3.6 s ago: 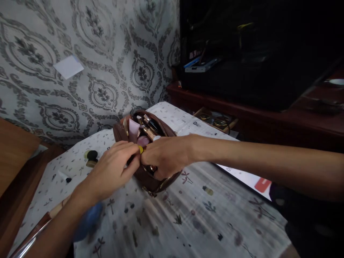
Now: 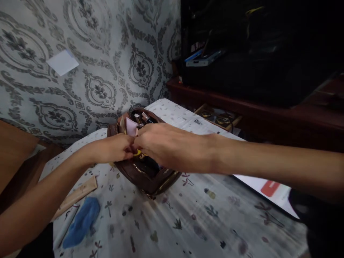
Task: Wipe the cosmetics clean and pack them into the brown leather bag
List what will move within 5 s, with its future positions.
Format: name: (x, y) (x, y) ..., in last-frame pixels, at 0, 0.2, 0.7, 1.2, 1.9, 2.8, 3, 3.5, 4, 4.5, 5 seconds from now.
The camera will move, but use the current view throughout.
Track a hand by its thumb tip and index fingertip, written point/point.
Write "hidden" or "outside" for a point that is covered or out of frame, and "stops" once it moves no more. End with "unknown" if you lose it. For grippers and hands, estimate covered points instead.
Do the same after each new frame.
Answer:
white tube with black cap: (62, 177) (62, 177) (62, 177) (62, 177) (62, 177) (62, 177) (62, 177) (62, 177) (67, 177) (73, 178) (99, 191)
left hand: (134, 153)/(135, 156) (132, 152)/(137, 159) (131, 165)/(138, 164) (132, 183)/(150, 171) (118, 225)/(124, 214) (67, 215)/(67, 215) (38, 227)/(42, 227) (43, 221)/(44, 219) (61, 184)/(66, 178) (63, 186)/(68, 182) (102, 228)/(111, 220)
right hand: (146, 151)/(148, 158) (158, 155)/(161, 165) (167, 165)/(171, 176) unknown

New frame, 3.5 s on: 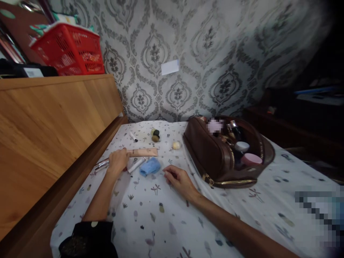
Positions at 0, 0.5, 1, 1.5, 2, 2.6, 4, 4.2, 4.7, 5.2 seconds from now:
blue cloth: (150, 167) (150, 167) (150, 167) (150, 167) (158, 162) (170, 175) (167, 172) (167, 176) (165, 177) (162, 178)
white tube with black cap: (133, 137) (138, 138) (144, 140) (174, 156) (172, 159) (176, 171) (174, 170) (176, 175) (173, 175) (171, 175)
left hand: (128, 153)/(125, 153) (137, 140)/(137, 138) (144, 141)/(145, 140) (176, 176)/(181, 177) (161, 166)/(164, 161) (173, 179)/(172, 175) (168, 164)/(168, 158) (173, 170)/(171, 168) (171, 168)/(169, 168) (170, 167)/(166, 165)
right hand: (165, 173)/(163, 174) (166, 174)/(163, 175) (166, 169)/(165, 168) (177, 166)/(174, 169) (176, 167)/(174, 167) (175, 173)/(175, 172) (176, 174)/(175, 177) (173, 177)/(173, 178) (174, 175)/(174, 180) (173, 178)/(174, 180)

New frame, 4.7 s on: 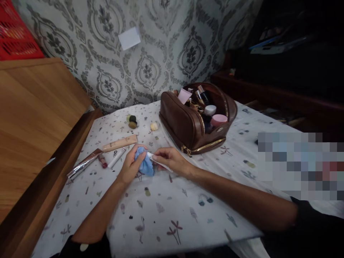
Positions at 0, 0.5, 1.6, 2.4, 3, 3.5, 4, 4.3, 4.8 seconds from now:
blue cloth: (144, 162) (143, 163) (146, 159) (140, 158) (142, 166) (153, 167) (157, 179) stops
white tube with black cap: (153, 157) (153, 157) (156, 154) (155, 154) (156, 151) (155, 145) (168, 156) (179, 134) (211, 81)
left hand: (147, 151)/(147, 151) (146, 151)/(144, 150) (141, 147)/(140, 145) (135, 146)/(137, 144) (152, 154)/(151, 155) (162, 163)/(161, 156) (166, 172)/(159, 169) (167, 170)/(163, 171) (168, 170)/(164, 173)
right hand: (151, 157)/(154, 162) (150, 161)/(154, 162) (153, 155)/(154, 157) (157, 159)/(158, 157) (153, 154)/(160, 155) (154, 151)/(153, 151) (160, 146)/(156, 143) (180, 121)/(177, 120) (204, 75)/(203, 68)

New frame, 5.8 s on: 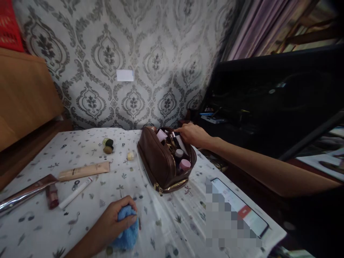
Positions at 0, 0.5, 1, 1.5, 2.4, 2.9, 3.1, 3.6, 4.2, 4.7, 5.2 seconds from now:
blue cloth: (127, 227) (125, 230) (124, 230) (117, 218) (107, 202) (115, 203) (115, 201) (113, 202) (115, 203) (112, 203) (139, 209)
pale yellow cream jar: (131, 156) (131, 156) (131, 156) (131, 156) (125, 166) (124, 172) (124, 175) (123, 185) (125, 186) (125, 188) (167, 200)
left hand: (139, 215)/(134, 215) (138, 218)/(134, 216) (137, 220)/(133, 216) (125, 200)/(125, 199) (112, 184)/(111, 183) (120, 189)/(122, 183) (121, 187)/(121, 187) (120, 191)/(119, 180) (122, 192)/(120, 180) (118, 190)/(117, 184) (147, 190)/(143, 193)
right hand: (182, 134)/(174, 133) (180, 133)/(173, 129) (179, 136)/(178, 133) (139, 178)/(137, 179) (123, 171)/(123, 163) (120, 196)/(121, 189) (124, 197)/(119, 189) (122, 186)/(122, 186) (125, 184)/(124, 186) (127, 186)/(122, 189) (172, 223)/(150, 187)

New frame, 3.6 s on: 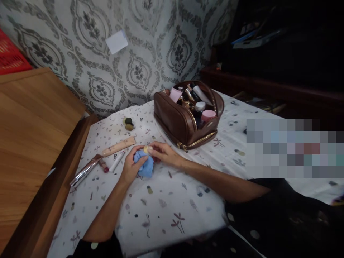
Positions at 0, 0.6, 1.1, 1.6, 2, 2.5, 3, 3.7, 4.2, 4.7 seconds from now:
blue cloth: (144, 164) (146, 164) (143, 165) (164, 164) (185, 127) (178, 128) (175, 131) (174, 130) (169, 143) (163, 157)
pale yellow cream jar: (147, 150) (149, 150) (150, 151) (192, 147) (229, 130) (236, 116) (244, 100) (186, 100) hidden hidden
left hand: (147, 155)/(145, 148) (149, 156)/(146, 148) (145, 155)/(144, 152) (168, 149)/(166, 153) (185, 131)/(200, 121) (184, 132)/(195, 128) (182, 135)/(192, 130) (184, 133)/(195, 127) (185, 134)/(195, 129) (157, 150)/(164, 145)
right hand: (146, 151)/(148, 152) (147, 149)/(149, 151) (149, 150)/(148, 154) (194, 168)/(169, 145) (224, 153)/(208, 138) unknown

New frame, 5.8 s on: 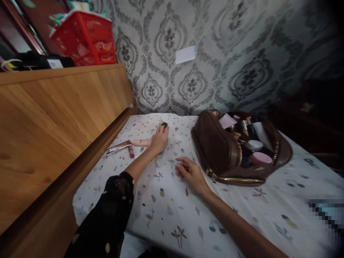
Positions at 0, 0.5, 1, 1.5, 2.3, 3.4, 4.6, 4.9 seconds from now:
blue cloth: hidden hidden (180, 157) (177, 169) (175, 163) (175, 165) (191, 156) (229, 159)
olive jar with black lid: hidden (163, 127) (177, 150) (182, 169) (183, 163) (180, 161) (208, 163) (267, 134)
left hand: (164, 137)/(169, 128) (167, 137)/(168, 131) (180, 154)/(180, 149) (175, 159)/(178, 161) (181, 162)/(180, 152) (183, 167)/(177, 154) (196, 145)/(194, 145) (218, 157)/(249, 154)
right hand: (176, 164)/(175, 162) (174, 165)/(174, 162) (178, 165)/(180, 153) (174, 175)/(173, 161) (182, 168)/(181, 158) (189, 163)/(184, 159) (217, 179)/(214, 154) (278, 141)/(283, 124)

